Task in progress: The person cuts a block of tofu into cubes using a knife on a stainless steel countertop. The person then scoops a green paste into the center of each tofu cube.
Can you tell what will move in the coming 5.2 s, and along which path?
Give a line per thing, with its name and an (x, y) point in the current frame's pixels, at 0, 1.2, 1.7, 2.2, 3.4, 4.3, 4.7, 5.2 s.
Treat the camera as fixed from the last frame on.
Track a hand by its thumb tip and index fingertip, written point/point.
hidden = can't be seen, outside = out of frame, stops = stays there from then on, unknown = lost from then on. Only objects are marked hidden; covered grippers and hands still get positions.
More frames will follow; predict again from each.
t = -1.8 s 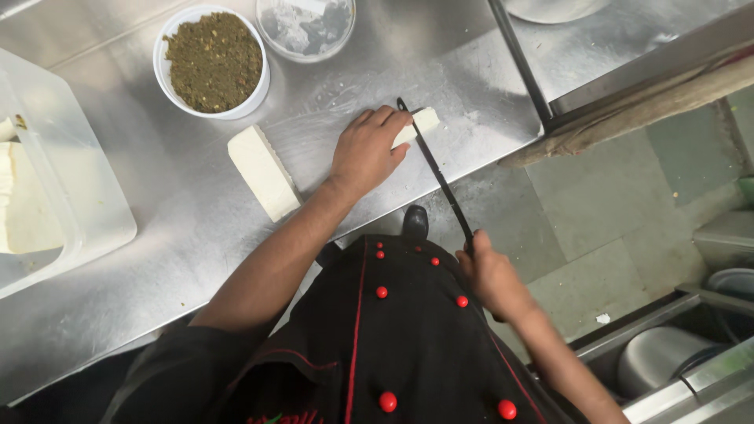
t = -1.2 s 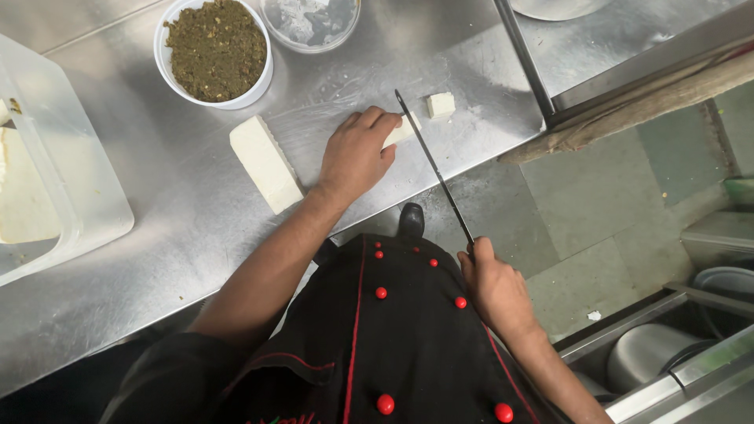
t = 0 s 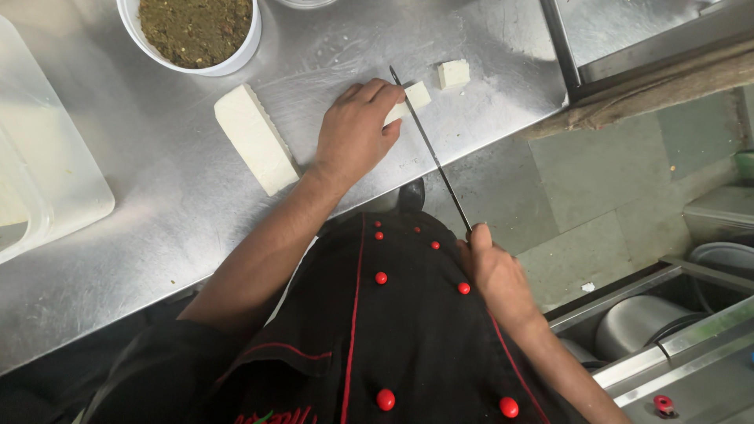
long knife with dark handle: (442, 173) (437, 174) (431, 176) (430, 174) (435, 168) (418, 180) (420, 180) (423, 190)
white tofu strip: (394, 113) (381, 117) (380, 118) (381, 118) (380, 117) (381, 120) (377, 124) (370, 118)
left hand: (396, 123)/(399, 96) (379, 135)/(382, 107) (380, 134)/(383, 107) (381, 133)/(384, 106) (374, 144)/(363, 113) (378, 141)/(366, 118) (378, 139)/(367, 118) (369, 128)/(361, 107)
right hand: (459, 244)/(478, 243) (453, 245)/(471, 240) (450, 246)/(470, 242) (448, 245)/(467, 242) (452, 241)/(469, 236) (442, 253)/(459, 249) (440, 246)/(456, 241) (437, 255)/(447, 246)

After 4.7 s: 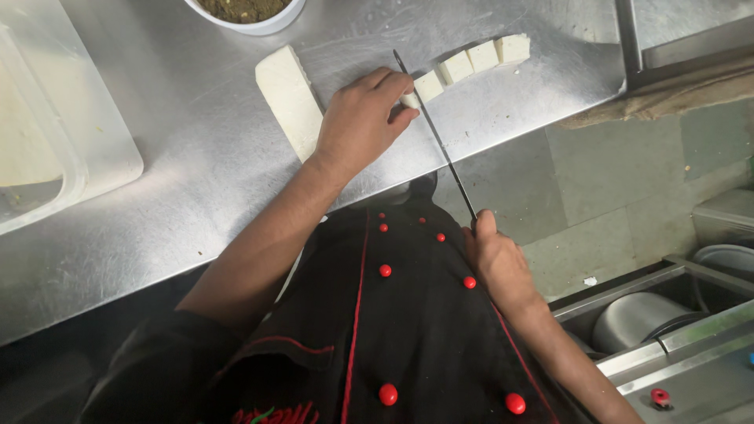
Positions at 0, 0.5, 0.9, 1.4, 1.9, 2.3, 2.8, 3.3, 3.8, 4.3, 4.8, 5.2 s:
long knife with dark handle: (449, 161) (452, 172) (552, 107) (583, 84) (544, 111) (443, 110) (380, 147) (353, 160) (350, 157) (352, 157) (356, 158) (358, 158)
white tofu strip: (410, 100) (404, 92) (375, 78) (338, 58) stops
white tofu slab: (289, 101) (289, 101) (289, 101) (289, 101) (289, 101) (278, 113) (275, 127) (273, 122) (271, 122) (272, 122) (270, 124) (282, 111)
white tofu cube: (429, 86) (429, 86) (429, 86) (444, 26) (453, 29) stops
left hand: (415, 114)/(407, 90) (408, 102)/(403, 77) (419, 99)/(409, 54) (448, 44)/(448, 9) (254, 53)/(271, 12) (261, 111)/(296, 89) (275, 149)/(245, 93) (277, 137)/(251, 114) (277, 139)/(249, 112) (277, 140)/(249, 115) (246, 115)/(231, 115) (227, 78)/(228, 115)
right hand: (464, 230)/(482, 226) (462, 239)/(472, 230) (514, 190)/(525, 190) (534, 191)/(545, 192) (520, 197)/(533, 196) (466, 199)/(480, 185) (418, 205)/(434, 183) (396, 207)/(411, 192) (395, 203)/(412, 190) (394, 204)/(413, 191) (400, 202)/(417, 190) (402, 204)/(421, 193)

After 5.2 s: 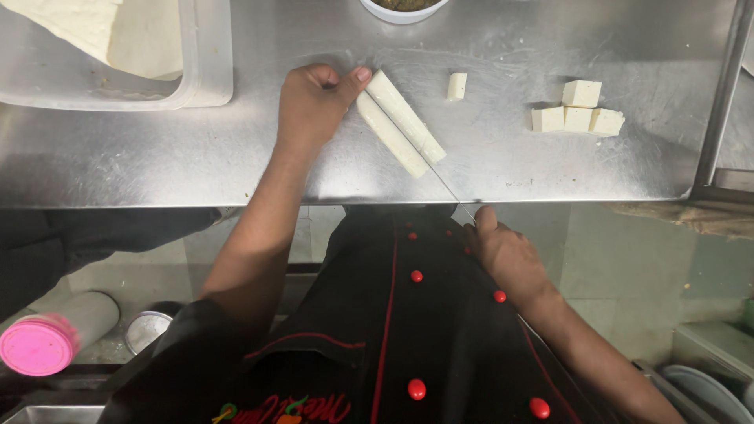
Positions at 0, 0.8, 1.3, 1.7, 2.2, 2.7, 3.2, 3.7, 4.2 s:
long knife with dark handle: (438, 177) (445, 178) (443, 185) (462, 125) (545, 184) (528, 196) (520, 200) (511, 203) (509, 205)
white tofu slab: (402, 122) (402, 122) (402, 122) (402, 122) (416, 122) (448, 109) (444, 149) (477, 141) (485, 143)
long white tofu strip: (391, 135) (391, 135) (380, 136) (367, 123) (339, 110) stops
left hand: (366, 71)/(349, 103) (365, 68)/(342, 97) (413, 151)/(383, 142) (395, 136)/(356, 119) (409, 114)/(368, 80) (447, 128)/(445, 59) (411, 173)/(424, 124) (472, 152)/(482, 118) (475, 149)/(492, 125)
right hand: (467, 233)/(488, 229) (472, 230)/(486, 208) (463, 233)/(471, 207) (479, 213)/(492, 199) (534, 243)/(549, 238) (532, 257)/(547, 252) (532, 265)/(548, 256) (523, 268)/(542, 264) (522, 275)/(541, 274)

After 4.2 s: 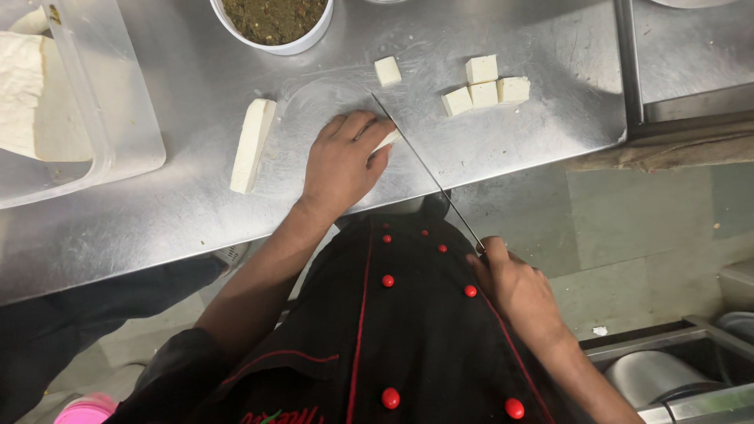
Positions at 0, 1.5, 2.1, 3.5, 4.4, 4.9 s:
long knife with dark handle: (445, 194) (488, 170) (466, 169) (498, 150) (442, 201) (439, 201)
white tofu slab: (377, 144) (368, 140) (362, 151) (362, 151) (370, 147) (374, 146)
left hand: (386, 150)/(391, 125) (386, 153)/(373, 115) (347, 77)/(373, 72) (386, 100)/(382, 80) (382, 160)/(379, 131) (386, 160)/(379, 132)
right hand: (472, 260)/(492, 255) (502, 232)/(484, 244) (501, 227)/(474, 247) (497, 233)/(503, 229) (464, 270)/(481, 264) (461, 268)/(477, 263)

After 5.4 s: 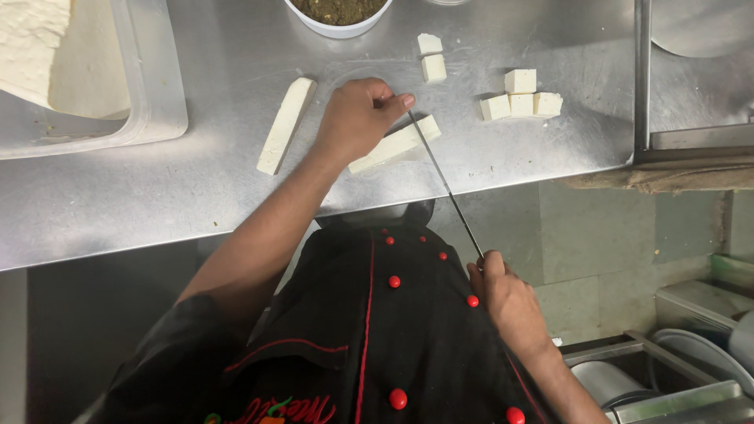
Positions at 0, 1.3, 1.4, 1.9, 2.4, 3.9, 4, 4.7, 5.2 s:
long knife with dark handle: (454, 203) (447, 203) (446, 203) (444, 207) (443, 202) (588, 83) stops
white tofu slab: (394, 145) (392, 149) (393, 146) (391, 149) (385, 152) (271, 103) (269, 108) (252, 117) (151, 121)
long white tofu strip: (286, 126) (286, 126) (286, 126) (286, 126) (286, 126) (286, 126) (286, 126) (276, 133) (170, 135)
white tofu cube: (429, 128) (429, 128) (429, 128) (429, 128) (429, 128) hidden (430, 123) (475, 113) hidden
left hand: (412, 99)/(388, 117) (393, 172)/(392, 139) (392, 169)/(395, 137) (394, 165)/(394, 139) (404, 115)/(368, 137) (295, 111)/(260, 92) (293, 116)/(261, 98) (270, 127)/(273, 113) (163, 127)/(158, 98)
right hand: (470, 269)/(487, 268) (470, 271)/(487, 270) (468, 272)/(485, 270) (464, 270)/(482, 271) (462, 263)/(480, 263) (439, 152)/(426, 107) (431, 142)/(419, 96) (483, 125)/(483, 82) (418, 77)/(427, 30)

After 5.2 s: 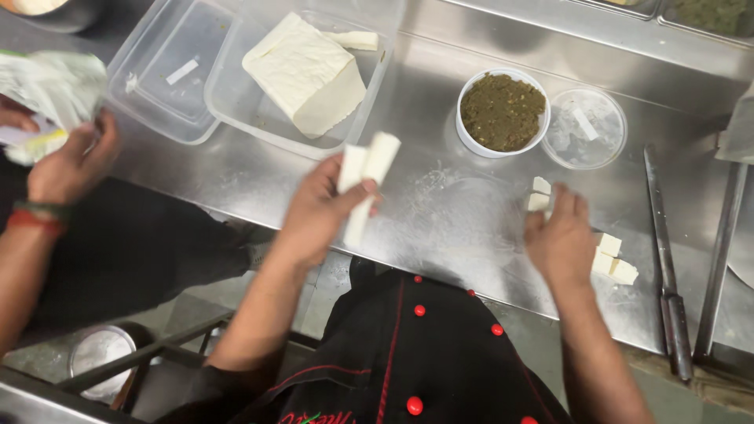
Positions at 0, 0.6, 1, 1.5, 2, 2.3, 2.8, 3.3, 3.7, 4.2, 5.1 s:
white tofu slab: (352, 170) (311, 23) hidden hidden hidden hidden hidden hidden hidden hidden hidden
long white tofu strip: (370, 186) (324, 10) (331, 27) (338, 46) (344, 64) stops
white tofu cube: (623, 273) (623, 273) (623, 273) (623, 273) (623, 273) (637, 306) (628, 308) hidden hidden hidden hidden
white tofu cube: (595, 263) (595, 263) (595, 263) (595, 263) (595, 263) (579, 269) (560, 261) (504, 232) (502, 241) stops
white tofu cube: (609, 245) (609, 245) (609, 245) (609, 245) (609, 245) (609, 245) (609, 245) (537, 253) (518, 225) stops
white tofu cube: (534, 255) (534, 255) (534, 255) (534, 255) (534, 255) (534, 255) (534, 255) (534, 255) (534, 255) (534, 255) (430, 181)
thin tofu offcut: (541, 185) (533, 205) hidden hidden hidden hidden hidden hidden hidden hidden hidden
left hand: (371, 180)/(369, 159) outside (293, 78)/(286, 55) (305, 146)/(292, 124) (564, 299)/(582, 259) (582, 287)/(594, 260) (553, 273)/(572, 246) (501, 246)/(509, 210) (427, 246)/(433, 212) (335, 165)/(350, 147) (430, 200)/(436, 170)
right hand: (533, 213)/(552, 185) (530, 213)/(540, 199) (485, 262)/(491, 257) (351, 95)/(368, 42) (642, 305)/(682, 270) (624, 312)/(648, 291) (593, 304)/(661, 272) (539, 272)/(543, 235) (532, 257)/(533, 229) (578, 271)/(615, 248) (605, 288)/(634, 266)

